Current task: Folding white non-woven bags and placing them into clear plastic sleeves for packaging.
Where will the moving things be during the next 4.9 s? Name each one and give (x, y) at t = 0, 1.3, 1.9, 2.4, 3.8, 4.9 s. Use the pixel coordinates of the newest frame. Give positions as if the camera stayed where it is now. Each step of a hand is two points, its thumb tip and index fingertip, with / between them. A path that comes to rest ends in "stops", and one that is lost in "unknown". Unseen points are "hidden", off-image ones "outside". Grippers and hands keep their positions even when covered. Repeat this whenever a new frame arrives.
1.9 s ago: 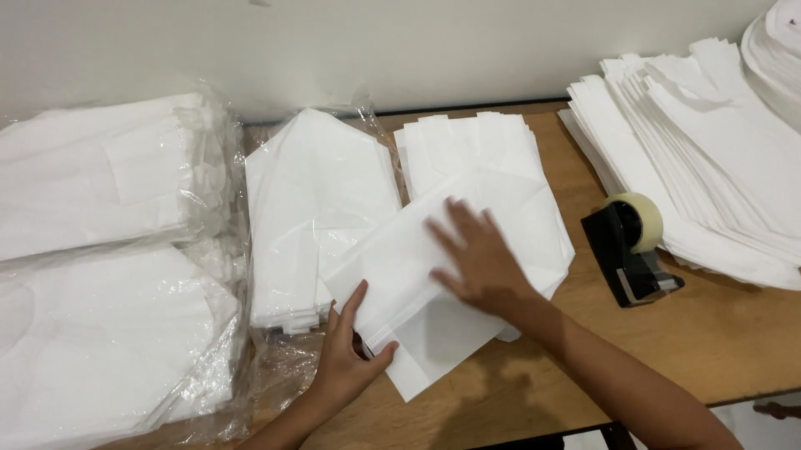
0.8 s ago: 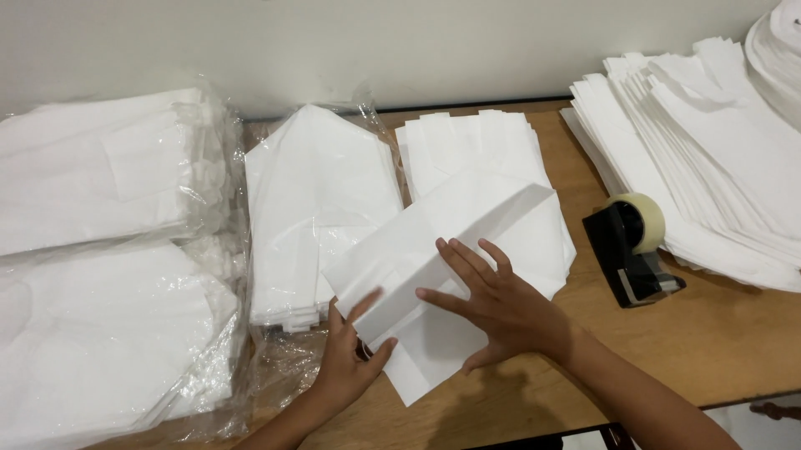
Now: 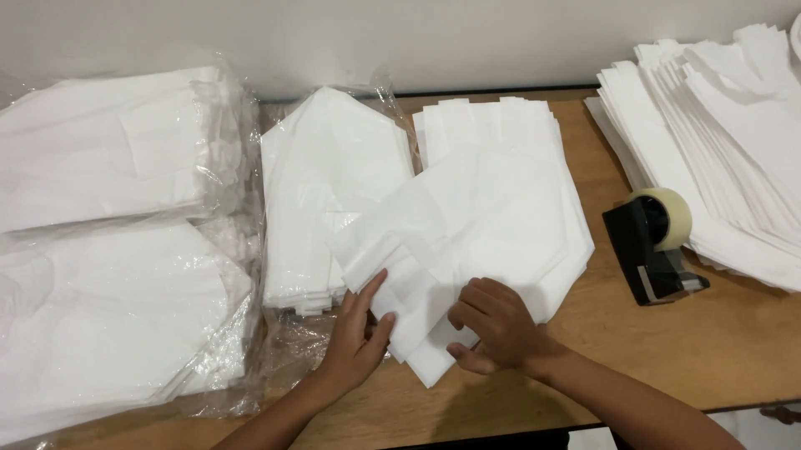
left hand: (396, 315)/(383, 270) (404, 331)/(377, 270) (404, 331)/(376, 269) (405, 331)/(373, 268) (396, 336)/(358, 265) (405, 329)/(356, 260)
right hand: (441, 337)/(455, 320) (431, 236)/(452, 183) (419, 279)/(390, 236) (456, 234)/(472, 186) (379, 402)/(351, 327) (503, 191)/(535, 149)

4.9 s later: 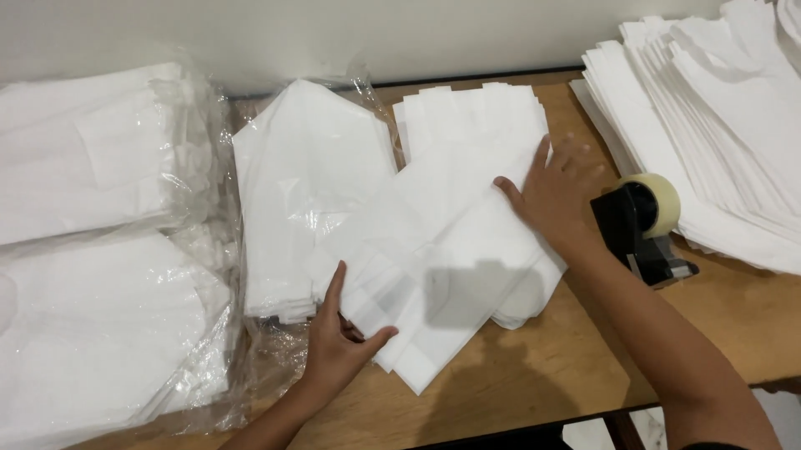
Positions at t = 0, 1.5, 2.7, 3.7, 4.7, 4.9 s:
white non-woven bag: (444, 250) (441, 256) (456, 266) (443, 272) (445, 264) (442, 265)
left hand: (393, 333)/(339, 264) (395, 337)/(332, 286) (388, 332)/(364, 274) (390, 329)/(349, 265) stops
right hand: (489, 185)/(520, 139) (373, 274)/(354, 253) (421, 329)/(410, 276) (450, 225)/(448, 180) (457, 244)/(465, 195) (405, 356)/(393, 288)

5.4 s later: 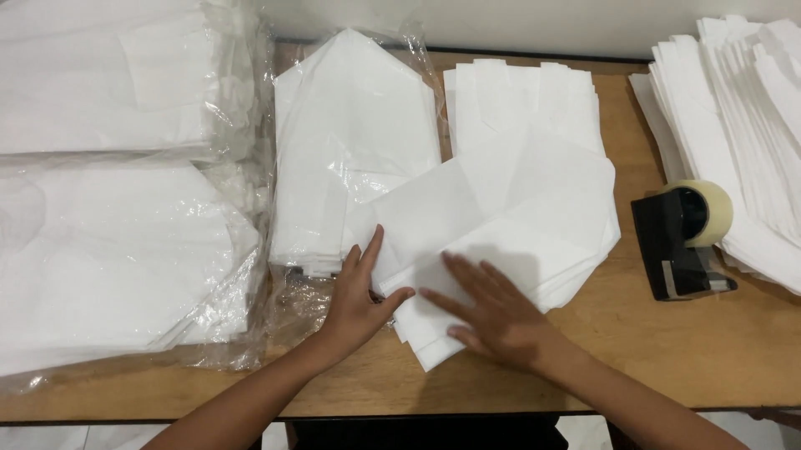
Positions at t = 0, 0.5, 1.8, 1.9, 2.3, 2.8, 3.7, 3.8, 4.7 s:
white non-woven bag: (479, 238) (489, 246) (505, 277) (504, 273) (504, 273) (506, 276) (518, 238) (515, 238) (447, 341)
left hand: (412, 291)/(376, 228) (413, 297)/(389, 254) (450, 375)/(466, 319) (446, 375)/(478, 323) (445, 373)/(477, 326) (444, 376)/(474, 323) (481, 364)/(481, 301) (511, 392)/(506, 312) (327, 244)/(337, 217)
right hand: (449, 329)/(429, 288) (546, 228)/(596, 164) (465, 324)/(458, 265) (477, 315)/(482, 244) (548, 231)/(586, 184) (574, 230)/(602, 184) (488, 309)/(470, 282) (490, 307)/(474, 292) (484, 355)/(481, 337)

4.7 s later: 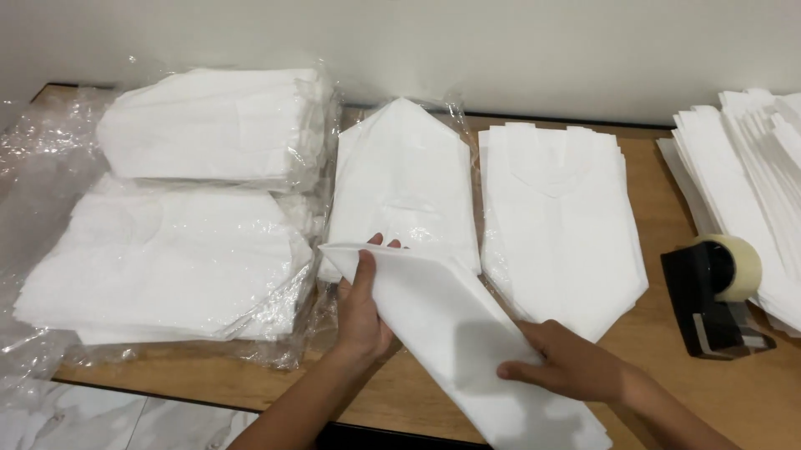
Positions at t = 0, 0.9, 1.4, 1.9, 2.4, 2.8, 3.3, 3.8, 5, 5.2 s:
white non-woven bag: (463, 350) (515, 322) (551, 357) (531, 394) (455, 388) (454, 409) (449, 357) (447, 340) (428, 326) (424, 322)
left hand: (369, 253)/(379, 236) (558, 442)/(548, 408) (373, 322)/(389, 310) (384, 314)/(386, 304) (369, 274)/(368, 267) (372, 275)/(363, 273) (392, 293)/(381, 296) (476, 438)/(394, 325) (393, 365)/(392, 328) (362, 345)/(368, 335)
right hand: (497, 368)/(497, 355) (488, 221)/(487, 203) (482, 281)/(449, 254) (460, 343)/(448, 358) (429, 353)/(407, 304) (418, 351)/(391, 358) (457, 315)/(463, 243) (469, 316)/(445, 316) (484, 321)/(481, 325) (476, 344)/(479, 324)

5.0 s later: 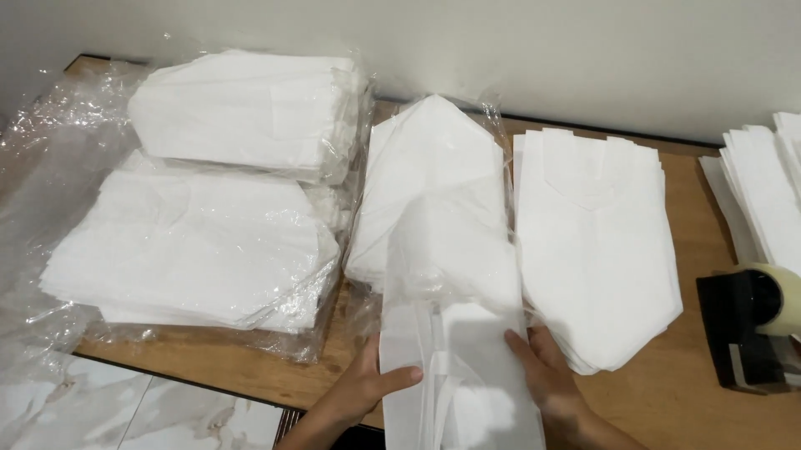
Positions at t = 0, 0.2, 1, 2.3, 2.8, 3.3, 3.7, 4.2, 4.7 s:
white non-woven bag: (453, 331) (447, 327) (439, 284) (435, 219) (430, 205) (431, 203) (434, 197) (434, 194) (437, 190)
left hand: (417, 369)/(415, 330) (383, 344)/(388, 334) (379, 327)/(363, 290) (373, 322)/(371, 329) (390, 323)/(372, 280) (424, 353)/(398, 338) (423, 334)/(398, 276) (421, 340)/(394, 282) (419, 344)/(391, 294)
right hand: (511, 331)/(506, 335) (501, 354)/(503, 333) (498, 342)/(510, 295) (513, 331)/(496, 316) (482, 358)/(482, 331) (473, 355)/(487, 303) (459, 359)/(482, 290) (455, 356)/(475, 288) (462, 349)/(465, 310)

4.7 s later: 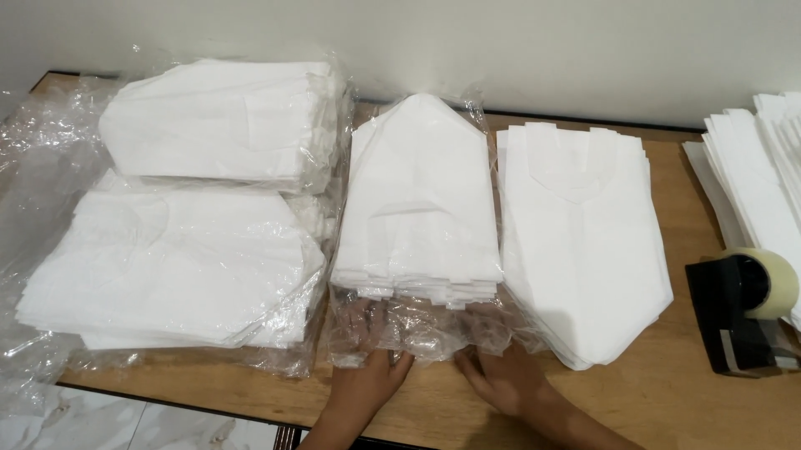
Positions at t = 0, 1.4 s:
left hand: (413, 353)/(383, 304) (427, 395)/(407, 352)
right hand: (456, 356)/(458, 315) (460, 397)/(459, 368)

